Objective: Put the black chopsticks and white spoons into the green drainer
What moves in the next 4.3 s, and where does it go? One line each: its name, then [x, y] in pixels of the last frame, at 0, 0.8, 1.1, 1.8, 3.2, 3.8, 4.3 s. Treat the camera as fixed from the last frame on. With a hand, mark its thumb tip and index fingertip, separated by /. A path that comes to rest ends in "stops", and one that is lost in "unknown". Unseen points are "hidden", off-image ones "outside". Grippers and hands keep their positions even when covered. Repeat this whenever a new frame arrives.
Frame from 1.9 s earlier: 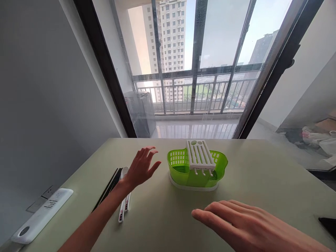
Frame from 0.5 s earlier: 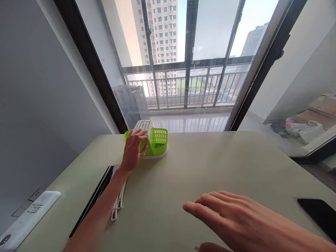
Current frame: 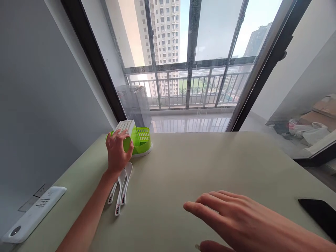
pair of black chopsticks: [105, 190] [105, 190] [105, 190] [105, 190] [105, 190] [105, 190] [111, 173]
pair of black chopsticks: [102, 190] [102, 190] [102, 190] [102, 190] [102, 190] [102, 190] [109, 172]
pair of black chopsticks: [98, 191] [98, 191] [98, 191] [98, 191] [98, 191] [98, 191] [108, 172]
left hand: [133, 143]/[132, 138] [175, 163]/[177, 170] [176, 163]/[177, 171] [178, 164]/[179, 173] [178, 166]/[179, 174] [172, 160]/[172, 167] [113, 169]/[109, 165]
right hand: [200, 246]/[185, 211] [167, 189]/[169, 195] [167, 183]/[173, 191] [168, 182]/[178, 191] [168, 182]/[179, 191] [167, 184]/[176, 194] [166, 185]/[176, 195]

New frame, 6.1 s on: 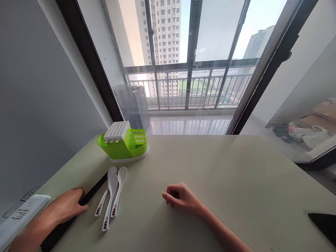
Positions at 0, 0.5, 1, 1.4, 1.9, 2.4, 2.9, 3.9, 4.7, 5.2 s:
green drainer with white rack: [122, 143] [122, 143] [122, 143] [122, 143] [122, 143] [122, 143] [122, 143] [122, 143] [125, 143] [148, 143]
bunch of white spoons: [112, 194] [112, 194] [112, 194] [112, 194] [112, 194] [112, 194] [116, 188] [182, 188] [201, 207] [195, 201]
pair of black chopsticks: [87, 198] [79, 198] [119, 198] [169, 200] [175, 204] [179, 209] stops
pair of black chopsticks: [86, 197] [78, 197] [118, 198] [168, 200] [174, 204] stops
pair of black chopsticks: [84, 197] [77, 197] [116, 198] [167, 200] [173, 202] [175, 207] [169, 202] stops
left hand: [83, 203]/[79, 202] [84, 196]/[82, 198] [124, 188]/[129, 189] [178, 201]/[174, 186] [175, 210]/[172, 187] [175, 203]/[174, 183] [125, 190]/[103, 184] [180, 198]/[181, 186] [130, 132]/[126, 126] [151, 130]/[152, 127]
right hand: [161, 195]/[172, 205] [162, 194]/[171, 204] [165, 186]/[168, 192] [172, 178]/[171, 167] [174, 179]/[170, 168] [177, 179]/[171, 167] [176, 177]/[174, 167] [182, 170]/[179, 165] [193, 172]/[186, 173] [192, 177]/[184, 178]

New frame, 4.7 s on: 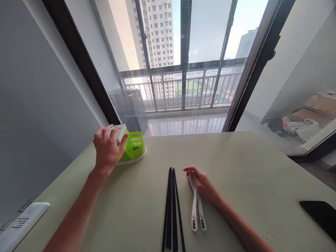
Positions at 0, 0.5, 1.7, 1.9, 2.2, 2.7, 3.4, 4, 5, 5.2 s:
green drainer with white rack: [123, 146] [145, 145] [186, 148] stops
bunch of white spoons: [197, 203] [190, 195] stops
pair of black chopsticks: [178, 209] [178, 209] [178, 209] [178, 209] [178, 209] [178, 209] [178, 209] [179, 201] stops
left hand: [127, 135]/[123, 129] [147, 133]/[148, 130] [155, 146]/[163, 146] [150, 157]/[156, 165] [154, 162]/[158, 171] [154, 163]/[159, 172] [156, 164]/[160, 173] [158, 165]/[162, 174] stops
right hand: [190, 171]/[184, 173] [189, 176]/[182, 177] [187, 178]/[182, 181] [185, 180]/[182, 181] [183, 181]/[180, 179] [190, 180]/[188, 179] [179, 191]/[180, 196] [179, 193]/[179, 198] [178, 192]/[177, 195] [178, 189]/[177, 196]

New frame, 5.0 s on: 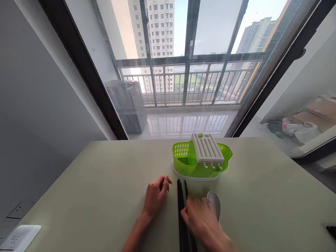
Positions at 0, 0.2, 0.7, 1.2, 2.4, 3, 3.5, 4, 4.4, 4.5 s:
pair of black chopsticks: [189, 213] [191, 212] [186, 177] [175, 174] [189, 143] stops
left hand: [169, 177]/[173, 184] [169, 177]/[173, 183] [175, 184]/[179, 184] [176, 187]/[179, 186] [175, 185]/[177, 186] [173, 181]/[176, 187] stops
right hand: [191, 206]/[190, 208] [191, 204]/[191, 211] [184, 180]/[183, 187] [174, 178]/[176, 186] [188, 122]/[193, 127] [189, 144]/[190, 145] [188, 208]/[188, 207] [185, 204]/[184, 202] stops

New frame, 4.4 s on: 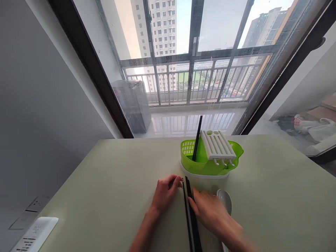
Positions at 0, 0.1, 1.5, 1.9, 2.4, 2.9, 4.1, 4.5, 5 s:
pair of black chopsticks: [193, 213] [192, 213] [200, 184] [201, 190] [207, 191] [226, 144] [194, 139] stops
left hand: [180, 177]/[184, 182] [180, 177]/[184, 182] [200, 196]/[203, 196] [205, 206]/[205, 202] [203, 202]/[203, 197] [199, 195]/[196, 189] [172, 170]/[176, 176] [170, 169]/[174, 176] [169, 168]/[174, 176]
right hand: [193, 199]/[193, 199] [194, 199]/[193, 198] [202, 184]/[202, 189] [203, 190]/[200, 190] [209, 192]/[208, 193] [243, 124]/[240, 135] [189, 181]/[194, 188] [188, 209]/[186, 213] [179, 200]/[180, 199]

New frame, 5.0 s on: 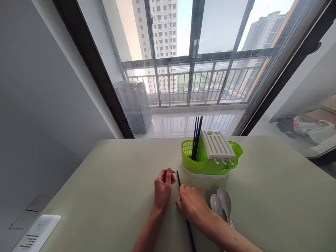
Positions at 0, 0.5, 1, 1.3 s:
pair of black chopsticks: [185, 208] [187, 179] [195, 171] [197, 174]
left hand: [171, 167]/[175, 175] [177, 171]/[182, 176] [194, 185]/[198, 186] [197, 191]/[200, 191]
right hand: [180, 199]/[181, 198] [186, 176]/[189, 183] [194, 176]/[193, 179] [197, 170]/[199, 174]

